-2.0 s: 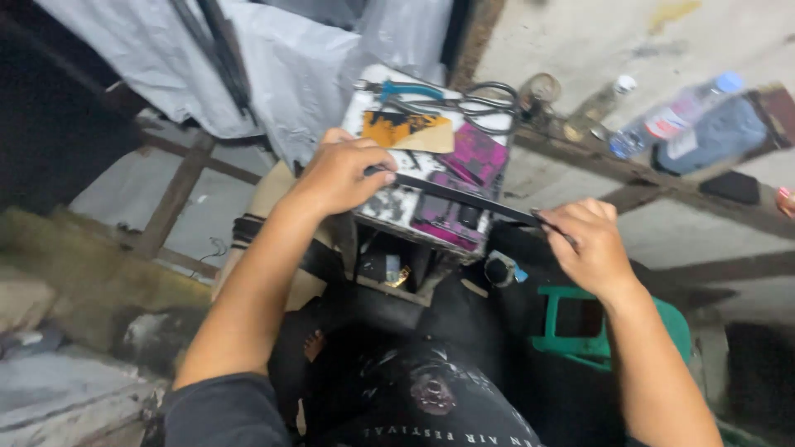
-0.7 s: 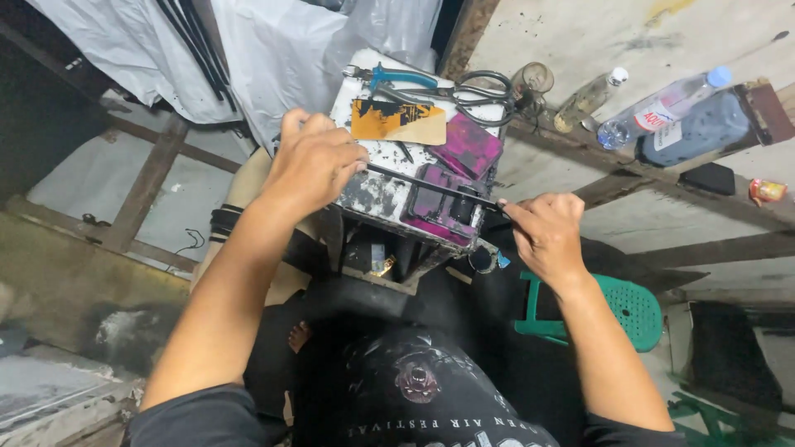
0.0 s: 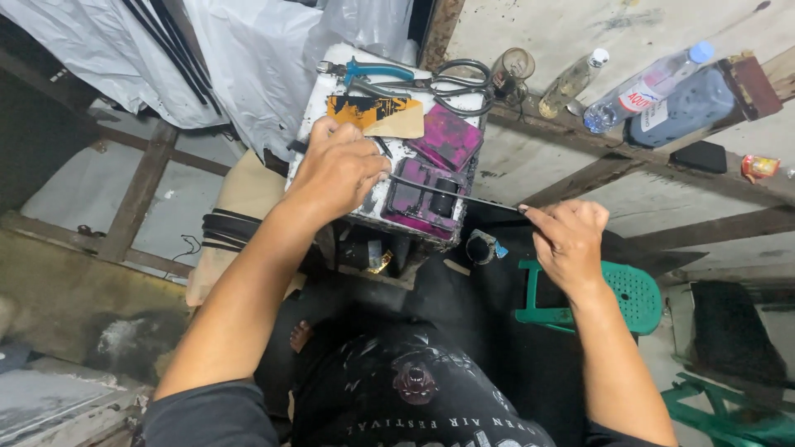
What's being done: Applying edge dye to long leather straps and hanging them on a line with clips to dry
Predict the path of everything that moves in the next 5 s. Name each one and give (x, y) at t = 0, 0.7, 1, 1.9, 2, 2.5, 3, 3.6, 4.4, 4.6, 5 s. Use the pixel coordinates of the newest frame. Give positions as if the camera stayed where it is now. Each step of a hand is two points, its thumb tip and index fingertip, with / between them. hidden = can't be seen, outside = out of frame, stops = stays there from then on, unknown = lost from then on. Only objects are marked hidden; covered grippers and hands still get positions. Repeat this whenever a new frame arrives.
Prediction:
long black leather strap: (453, 195) (488, 207) (498, 217) (437, 185) (424, 183) (401, 179) (435, 189) (489, 205) (516, 222) (516, 213) (484, 195)
left hand: (384, 172)/(382, 174) (436, 195)/(432, 193) (446, 195)/(446, 191) (361, 169)/(365, 159) (346, 165)/(349, 158) (330, 157)/(332, 155) (365, 166)/(366, 165) (422, 182)/(422, 182) (467, 195)/(467, 192) (480, 196)/(480, 192) (415, 174)/(423, 170)
right hand: (536, 222)/(527, 217) (583, 241)/(572, 232) (587, 240)/(575, 237) (520, 212)/(515, 208) (512, 210)/(506, 205) (488, 206)/(476, 198) (519, 217)/(506, 211) (569, 236)/(556, 231) (573, 240)/(562, 240) (552, 231)/(545, 229) (547, 219)/(543, 218)

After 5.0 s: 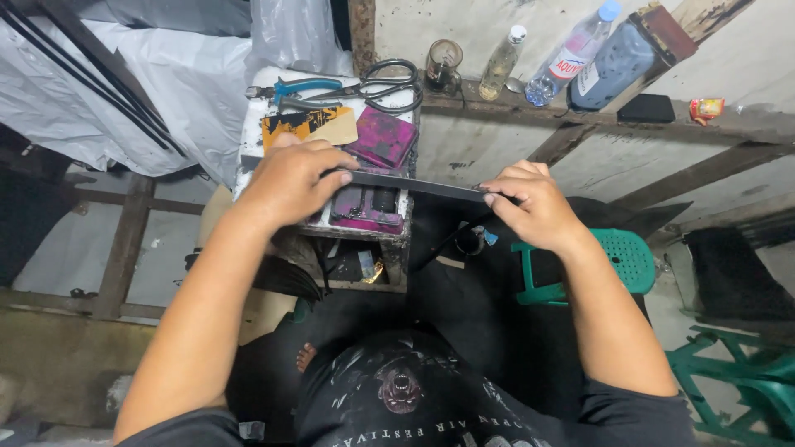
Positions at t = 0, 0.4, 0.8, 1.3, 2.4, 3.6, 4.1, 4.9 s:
long black leather strap: (420, 185) (382, 184) (361, 182) (373, 186) (467, 202) (519, 216) (529, 224) (502, 179)
left hand: (347, 177)/(355, 171) (252, 175)/(250, 167) (235, 174)/(235, 169) (253, 175)/(256, 172) (361, 182)/(357, 187) (407, 182)/(401, 202) (423, 194)/(423, 201) (382, 176)/(381, 175)
right hand: (487, 197)/(484, 197) (459, 193)/(454, 190) (441, 193)/(430, 189) (455, 196)/(443, 194) (550, 219)/(538, 219) (606, 238)/(597, 236) (621, 243)/(619, 237) (571, 207)/(572, 204)

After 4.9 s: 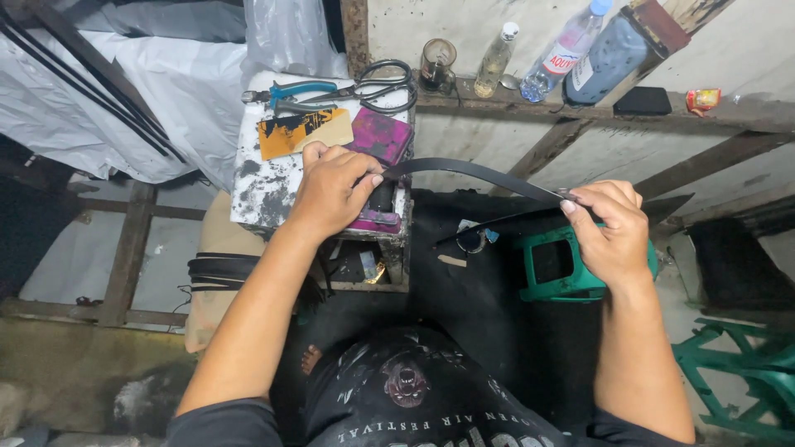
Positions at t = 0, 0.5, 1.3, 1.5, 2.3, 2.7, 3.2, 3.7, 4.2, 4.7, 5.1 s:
long black leather strap: (497, 178) (497, 175) (546, 188) (547, 220) (788, 365) outside outside outside outside outside outside
left hand: (378, 178)/(377, 176) (382, 178)/(380, 180) (452, 187)/(444, 185) (485, 195)/(474, 187) outside outside outside outside outside unknown
right hand: (567, 203)/(568, 200) (565, 203)/(565, 200) (582, 243)/(585, 237) (566, 265)/(567, 259) (746, 355)/(741, 344) outside outside outside outside outside outside

